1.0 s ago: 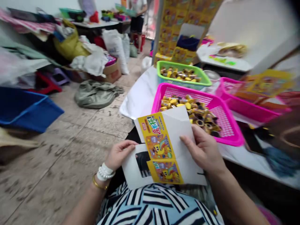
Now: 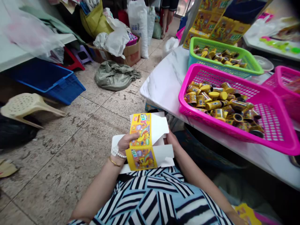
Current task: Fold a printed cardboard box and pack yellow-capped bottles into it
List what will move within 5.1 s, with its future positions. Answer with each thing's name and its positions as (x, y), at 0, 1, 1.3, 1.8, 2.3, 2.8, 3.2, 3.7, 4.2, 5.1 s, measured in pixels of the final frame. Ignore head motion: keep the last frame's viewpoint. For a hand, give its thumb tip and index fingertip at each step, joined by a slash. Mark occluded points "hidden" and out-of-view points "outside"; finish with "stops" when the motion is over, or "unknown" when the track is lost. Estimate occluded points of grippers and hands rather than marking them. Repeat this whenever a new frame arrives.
yellow printed cardboard box: (145, 142) (149, 142) (149, 138) (149, 135) (142, 128) (166, 152) (147, 145) (146, 137) (146, 139) (149, 138)
left hand: (141, 135)/(146, 133) (136, 145)/(136, 148) (142, 144)/(145, 145) (129, 170)/(135, 170) (129, 101)/(132, 99) (124, 184)/(122, 114) (125, 150)/(130, 120) (140, 134)/(137, 131) (143, 135)/(145, 126) (146, 137)/(148, 134)

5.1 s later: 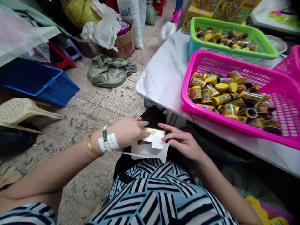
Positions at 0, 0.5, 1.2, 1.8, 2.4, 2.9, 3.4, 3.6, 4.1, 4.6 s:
yellow printed cardboard box: (150, 142) (149, 142) (148, 140) (141, 140) (144, 140) (145, 141) stops
left hand: (146, 140)/(149, 136) (147, 138)/(148, 132) (146, 137)/(152, 126) (129, 140)/(130, 122) (137, 147)/(120, 117) (118, 148)/(123, 129) (135, 139)/(129, 139) (139, 146)/(135, 142) (142, 159)/(139, 139) (141, 158)/(141, 144)
right hand: (170, 144)/(163, 142) (159, 138)/(158, 119) (153, 143)/(157, 119) (151, 139)/(155, 126) (152, 139)/(155, 124) (157, 141)/(163, 122) (153, 144)/(160, 124) (153, 144)/(163, 125) (147, 159)/(148, 141) (149, 160)/(148, 146)

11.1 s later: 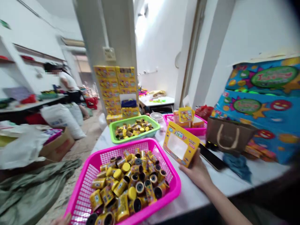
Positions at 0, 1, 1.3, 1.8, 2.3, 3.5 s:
yellow printed cardboard box: (181, 144) (177, 146) (177, 146) (179, 145) (197, 155) hidden
pink plastic basket of bottles: hidden (125, 189) (128, 183) (133, 178) (130, 184) (130, 184)
right hand: (180, 163)/(198, 147) (165, 162)/(162, 154) (185, 163)/(187, 153) (183, 154)/(197, 138) (196, 173)/(191, 170) outside

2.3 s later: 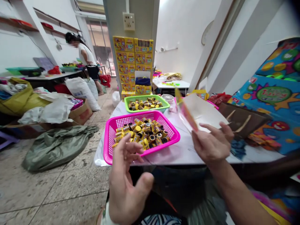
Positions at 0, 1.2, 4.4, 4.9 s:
yellow printed cardboard box: (199, 117) outside hidden hidden
pink plastic basket of bottles: (140, 136) (140, 136) outside outside
left hand: (149, 163)/(129, 137) outside unknown
right hand: (195, 136)/(191, 132) (91, 216)/(97, 186) (166, 199)/(157, 184) (142, 219)/(136, 207)

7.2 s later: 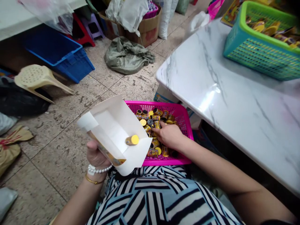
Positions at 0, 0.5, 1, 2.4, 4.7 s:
small yellow-capped bottle: (132, 140) (129, 138) (127, 136) (128, 140) (130, 144)

